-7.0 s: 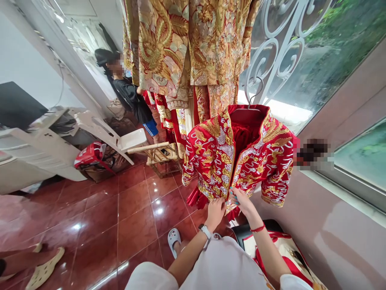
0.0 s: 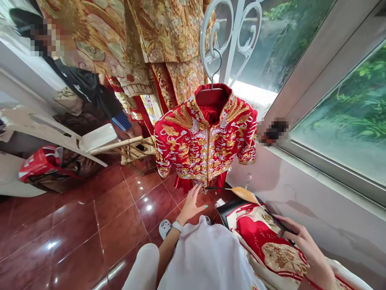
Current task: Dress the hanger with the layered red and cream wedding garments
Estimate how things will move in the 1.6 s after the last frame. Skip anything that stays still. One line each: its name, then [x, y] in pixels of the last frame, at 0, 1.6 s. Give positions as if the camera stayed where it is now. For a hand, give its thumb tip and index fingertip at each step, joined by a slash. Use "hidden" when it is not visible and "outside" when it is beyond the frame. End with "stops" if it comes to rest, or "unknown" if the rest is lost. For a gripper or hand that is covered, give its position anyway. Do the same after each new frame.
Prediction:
left hand: [202, 204]/[200, 189] [170, 97]/[174, 100]

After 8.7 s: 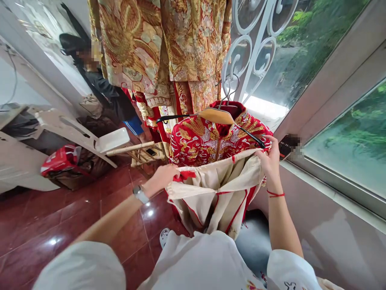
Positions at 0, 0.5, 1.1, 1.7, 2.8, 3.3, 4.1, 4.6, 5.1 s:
cream skirt with red trim: [214, 193] [224, 187] [218, 190] [206, 179] [207, 173] [203, 176] [209, 175] [209, 180] [210, 173]
left hand: [172, 177]/[178, 181] [195, 198]/[202, 196] [184, 188]/[192, 186] [163, 148]/[172, 146] [160, 125]/[169, 124] [161, 129]/[169, 128] [160, 117]/[171, 117] [184, 126]/[190, 125] [189, 130]/[186, 128]
right hand: [256, 153]/[261, 137] [245, 157]/[264, 131] [249, 145]/[261, 123] [259, 139]/[265, 131] [264, 140]/[274, 132] [264, 146]/[273, 136] [263, 145]/[277, 137] [258, 142]/[267, 134] [258, 140]/[267, 131]

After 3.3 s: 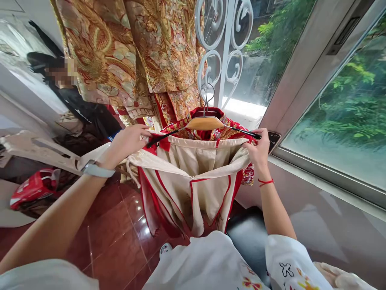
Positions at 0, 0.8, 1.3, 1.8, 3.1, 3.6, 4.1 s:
cream skirt with red trim: [193, 181] [199, 180] [199, 184] [200, 178] [201, 181] [204, 180] [213, 180]
left hand: [146, 140]/[154, 138] [143, 129]/[155, 127] [169, 135]/[176, 133] [175, 137]/[172, 136] [186, 131]/[193, 122] [190, 127]/[190, 119] [196, 128]/[195, 122]
right hand: [246, 145]/[253, 135] [245, 144]/[256, 136] [241, 142]/[248, 134] [241, 140]/[248, 131] [240, 138]/[247, 132] [243, 140]/[245, 129] [261, 135]/[259, 119]

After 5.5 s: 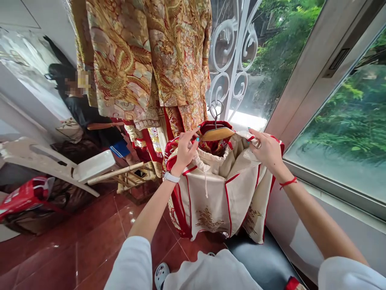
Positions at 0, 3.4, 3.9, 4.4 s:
cream skirt with red trim: [223, 187] [204, 202] [210, 193] [215, 190]
right hand: [251, 145]/[248, 131] [243, 169]/[257, 146] [246, 152]/[253, 139] [245, 149]/[253, 137]

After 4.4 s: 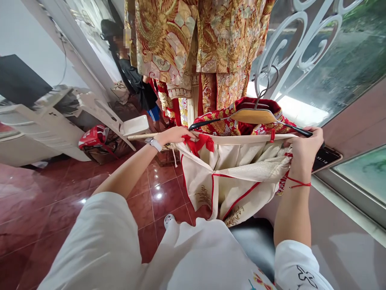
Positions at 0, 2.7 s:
cream skirt with red trim: [232, 177] [251, 172]
left hand: [183, 138]/[194, 140] [225, 128]/[222, 132]
right hand: [287, 143]/[305, 130] [359, 110]/[354, 103]

